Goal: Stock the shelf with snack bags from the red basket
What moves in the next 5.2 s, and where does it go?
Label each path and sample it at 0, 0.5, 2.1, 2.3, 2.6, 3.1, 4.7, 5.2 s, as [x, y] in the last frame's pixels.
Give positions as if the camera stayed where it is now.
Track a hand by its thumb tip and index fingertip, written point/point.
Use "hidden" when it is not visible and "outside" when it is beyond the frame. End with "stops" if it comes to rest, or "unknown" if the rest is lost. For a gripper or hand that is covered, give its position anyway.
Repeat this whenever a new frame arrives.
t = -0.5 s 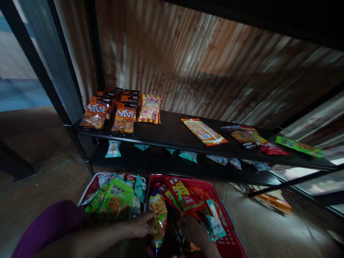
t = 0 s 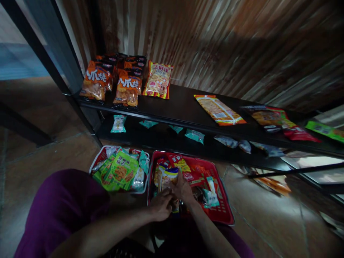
yellow snack bag with blue edges: [168, 183] [171, 192] [168, 191] [167, 192] [163, 184] stops
bunch of green snack packets: [121, 171] [121, 171] [126, 167] [122, 172] [126, 170] [134, 164] [145, 178] [130, 167]
left hand: [171, 207]/[178, 197] [168, 180]/[165, 172] [124, 163]/[117, 155] [110, 166]/[104, 168] [116, 166]/[112, 168] [124, 165]/[129, 164] [141, 177]/[140, 163] [118, 163]/[119, 159]

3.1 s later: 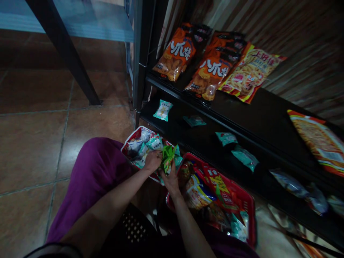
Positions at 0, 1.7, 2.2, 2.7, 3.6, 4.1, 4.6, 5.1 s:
yellow snack bag with blue edges: [197, 192] [197, 192] [197, 192] [197, 192] [197, 192] [197, 192] [197, 192] [193, 199]
bunch of green snack packets: [168, 157] [176, 176] [161, 157] [154, 154] [163, 153] [158, 154] [158, 152] [153, 156]
left hand: [162, 155]/[165, 155] [175, 175]/[177, 161] [154, 149]/[155, 145] [142, 142]/[141, 141] [157, 148]/[157, 146] [148, 146]/[147, 143] [156, 150]/[155, 143] [180, 173]/[183, 167]

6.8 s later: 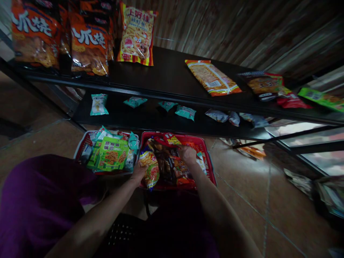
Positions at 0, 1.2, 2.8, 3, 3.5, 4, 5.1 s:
yellow snack bag with blue edges: [150, 168] [152, 167] [149, 172] [151, 172] [153, 167] [142, 151] [138, 157]
flat red and yellow snack packets: [175, 143] [187, 144] [187, 148] stops
dark brown snack packet: [167, 168] [167, 168] [167, 168] [163, 169] [166, 165] [167, 166] [158, 146]
left hand: [148, 165]/[146, 161] [148, 165]/[145, 152] [147, 169]/[155, 164] [145, 166]/[152, 159] [150, 159]/[155, 154] [143, 146]/[149, 144] [133, 151]/[140, 146]
right hand: [179, 149]/[179, 147] [192, 153]/[195, 153] unknown

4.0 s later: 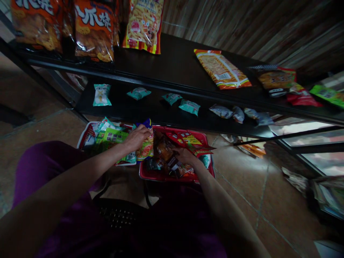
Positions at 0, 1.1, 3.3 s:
dark brown snack packet: [169, 158] [162, 139] [144, 145]
small gold and red snack packet: hidden [170, 164] [162, 153]
left hand: [146, 138]/[152, 136] [136, 142]/[143, 138] [132, 145]/[140, 141]
right hand: [178, 156]/[169, 151] [170, 146]/[165, 140] [162, 155]/[164, 163]

